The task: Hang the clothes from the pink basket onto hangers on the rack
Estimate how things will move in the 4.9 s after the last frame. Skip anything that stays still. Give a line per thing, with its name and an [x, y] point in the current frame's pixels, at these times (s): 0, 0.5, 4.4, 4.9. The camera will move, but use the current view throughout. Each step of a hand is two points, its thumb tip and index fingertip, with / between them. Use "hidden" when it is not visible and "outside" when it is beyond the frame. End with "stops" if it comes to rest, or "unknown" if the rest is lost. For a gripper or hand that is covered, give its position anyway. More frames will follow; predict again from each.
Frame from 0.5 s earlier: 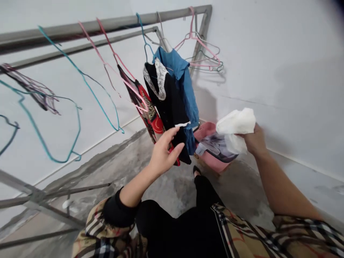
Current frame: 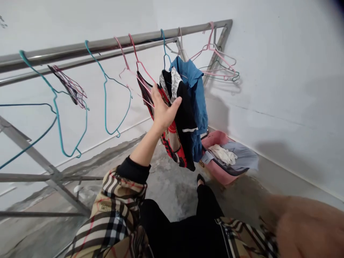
red patterned top: [169, 136] [167, 128] [206, 162] [206, 162]
black blouse with lace collar: [184, 118] [184, 118] [186, 127] [180, 124]
left hand: [180, 100]/[157, 81] [166, 96]/[158, 94] unknown

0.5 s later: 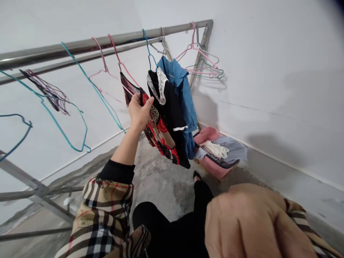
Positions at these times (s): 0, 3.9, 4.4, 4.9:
red patterned top: [157, 129] [197, 158] stops
black blouse with lace collar: [173, 115] [170, 128] [164, 126] [163, 127]

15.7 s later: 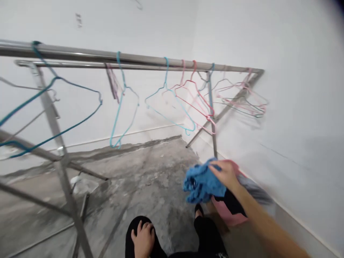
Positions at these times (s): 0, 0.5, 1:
blue shirt: [203, 182] [207, 203] [212, 231]
left hand: [151, 230]/[154, 226] [184, 229]/[178, 210] [183, 225]/[181, 213]

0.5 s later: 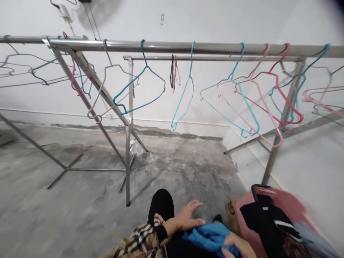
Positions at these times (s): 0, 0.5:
blue shirt: [239, 216] [237, 245]

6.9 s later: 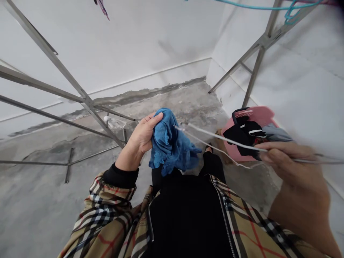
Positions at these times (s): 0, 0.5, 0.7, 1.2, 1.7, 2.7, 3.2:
blue shirt: [171, 143] [182, 149] [195, 150] [186, 145] [185, 143] [189, 148] [197, 147]
pale gray wire hanger: [236, 149] [211, 145] [212, 135] [220, 125] [190, 126] [185, 132] [189, 124]
left hand: [167, 113]/[166, 119] [192, 135]/[193, 135] [192, 135]/[194, 128] [192, 129]/[193, 121] [162, 130]/[164, 125] [157, 135]/[158, 132] [155, 134]/[153, 121]
right hand: [258, 151]/[249, 150] [208, 137]/[202, 140] [208, 129]/[206, 132] [196, 142]/[199, 140] [225, 134]/[224, 130] [237, 148]/[227, 139] unknown

